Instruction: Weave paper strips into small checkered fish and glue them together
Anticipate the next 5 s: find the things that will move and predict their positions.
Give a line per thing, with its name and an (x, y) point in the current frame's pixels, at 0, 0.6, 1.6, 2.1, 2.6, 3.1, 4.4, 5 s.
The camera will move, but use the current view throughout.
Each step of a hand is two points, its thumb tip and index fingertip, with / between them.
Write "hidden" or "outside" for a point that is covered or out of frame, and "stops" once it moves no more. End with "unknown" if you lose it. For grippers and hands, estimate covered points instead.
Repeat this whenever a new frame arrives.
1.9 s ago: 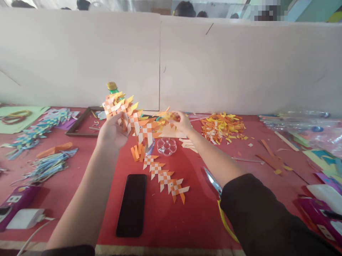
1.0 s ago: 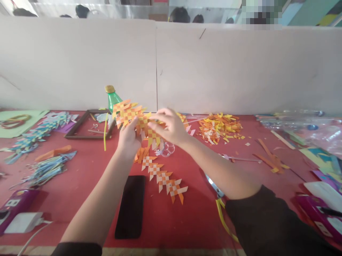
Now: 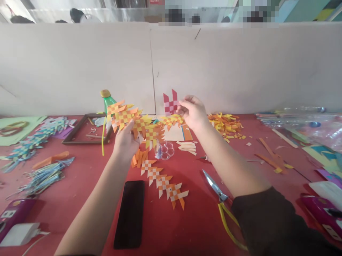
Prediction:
bunch of checkered paper fish chains: (130, 122) (123, 118) (111, 113) (133, 120) (145, 125) (145, 119) (156, 124) (152, 109)
yellow-orange paper fish chain: (136, 122) (130, 118) (118, 113) (137, 121) hidden hidden hidden hidden
pink checkered paper fish: (171, 104) (133, 124) (118, 116) (137, 122) hidden hidden hidden hidden
yellow-orange paper fish chain: (172, 121) (167, 121) (164, 103) (152, 94) (151, 135) (148, 126) (160, 126) (160, 111)
left hand: (135, 121)/(133, 120) (135, 117)/(131, 119) (118, 113)/(116, 117) (138, 119)/(135, 119) unknown
right hand: (177, 102)/(178, 101) (163, 110)/(164, 109) (167, 102)/(168, 99) (151, 90)/(150, 91) (152, 134)/(136, 117) unknown

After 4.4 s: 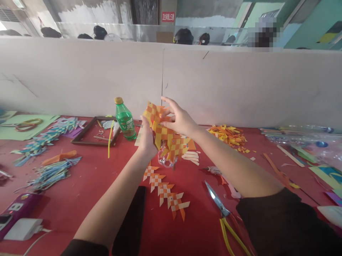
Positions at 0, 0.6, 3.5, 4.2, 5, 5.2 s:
bunch of checkered paper fish chains: (163, 132) (160, 118) (163, 125) (162, 129) stops
yellow-orange paper fish chain: (167, 134) (167, 120) (167, 127) (163, 131) stops
orange-white paper fish chain: (165, 190) (165, 190) (165, 190) (165, 190) (160, 183) (163, 187)
left hand: (151, 113)/(164, 118) (164, 118)/(158, 111) unknown
right hand: (161, 124)/(161, 99) (175, 114)/(170, 123) (166, 144)/(165, 139) (157, 142)/(157, 137) (189, 208)/(187, 207) (188, 214)/(185, 212)

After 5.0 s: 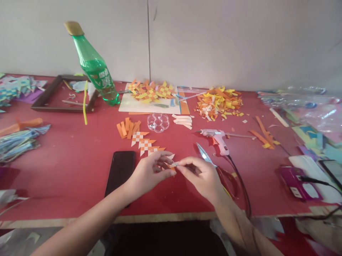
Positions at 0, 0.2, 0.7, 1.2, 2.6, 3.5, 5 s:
left hand: (174, 172)/(174, 156) (171, 166)/(171, 166) (170, 174)/(167, 185) (166, 166)/(169, 166) (167, 170)/(173, 165) (166, 170)/(173, 166) (167, 172)/(171, 169)
right hand: (179, 166)/(178, 166) (178, 171)/(176, 170) (177, 179)/(173, 179) (180, 168)/(176, 167) (179, 166)/(176, 166) (178, 168)/(174, 169) (179, 169)/(175, 165)

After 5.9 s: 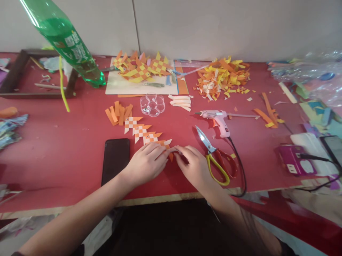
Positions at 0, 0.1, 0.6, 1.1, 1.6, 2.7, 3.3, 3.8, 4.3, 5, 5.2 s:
orange-white paper fish chain: (149, 137) (149, 137) (149, 137) (149, 137) (149, 137) (149, 137) (150, 137) (151, 139) (147, 136) (157, 132) (156, 118)
left hand: (165, 158)/(170, 152) (165, 158)/(169, 153) (166, 159)/(167, 156) (166, 158)/(166, 156) (165, 158)/(169, 154) (164, 158)/(167, 155) (164, 158)/(168, 155) (134, 125)/(136, 120) (134, 130)/(128, 131) (137, 113)/(135, 117) (130, 95)/(128, 101)
right hand: (178, 153)/(173, 149) (178, 153)/(172, 150) (176, 151)/(171, 151) (177, 152)/(172, 150) (176, 156)/(170, 153) (176, 158)/(170, 152) (184, 151)/(179, 143) (178, 145)/(174, 146) (158, 147)/(162, 145) (175, 148)/(175, 136) (182, 130)/(177, 112)

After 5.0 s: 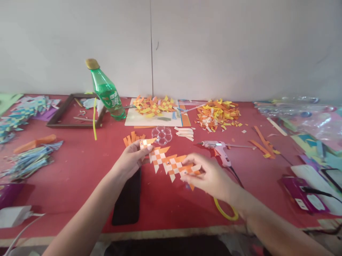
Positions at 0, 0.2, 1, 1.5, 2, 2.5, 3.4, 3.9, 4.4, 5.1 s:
orange-white paper fish chain: (167, 160) (167, 148) (156, 105) stops
folded orange paper strip: hidden hidden hidden hidden hidden hidden (137, 143) (157, 142) (175, 165) (174, 166)
left hand: (154, 146)/(150, 147) (150, 132)/(146, 135) (143, 105)/(141, 101) (147, 142)/(141, 133) (146, 144)/(147, 138) (144, 141)/(138, 132) (136, 145)/(136, 143) (153, 148)/(152, 150) (174, 166)/(169, 162) (170, 162)/(165, 159)
right hand: (183, 176)/(182, 165) (188, 160)/(183, 144) unknown

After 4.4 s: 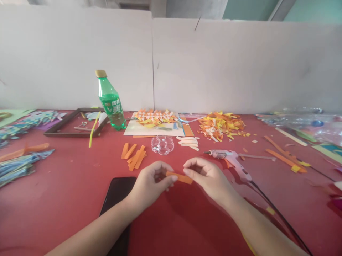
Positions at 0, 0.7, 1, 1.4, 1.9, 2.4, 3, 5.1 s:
folded orange paper strip: (179, 177) (178, 177) (178, 177) (177, 177) (175, 182) (173, 181) (174, 181) (168, 171)
folded cream paper strip: hidden hidden hidden hidden hidden (185, 139) (187, 136) (189, 193)
left hand: (178, 176)/(172, 174) (173, 170)/(166, 169) (172, 168)/(167, 168) (173, 170)/(169, 171) (171, 169)/(167, 169) (169, 166)/(165, 167) (168, 166)/(165, 167) (163, 164)/(160, 159)
right hand: (185, 168)/(185, 168) (182, 175)/(183, 174) (181, 175)/(181, 173) (182, 178)/(182, 180) (198, 165)/(191, 162) (187, 142)/(187, 140) (187, 138)/(184, 134) (189, 135)/(184, 134)

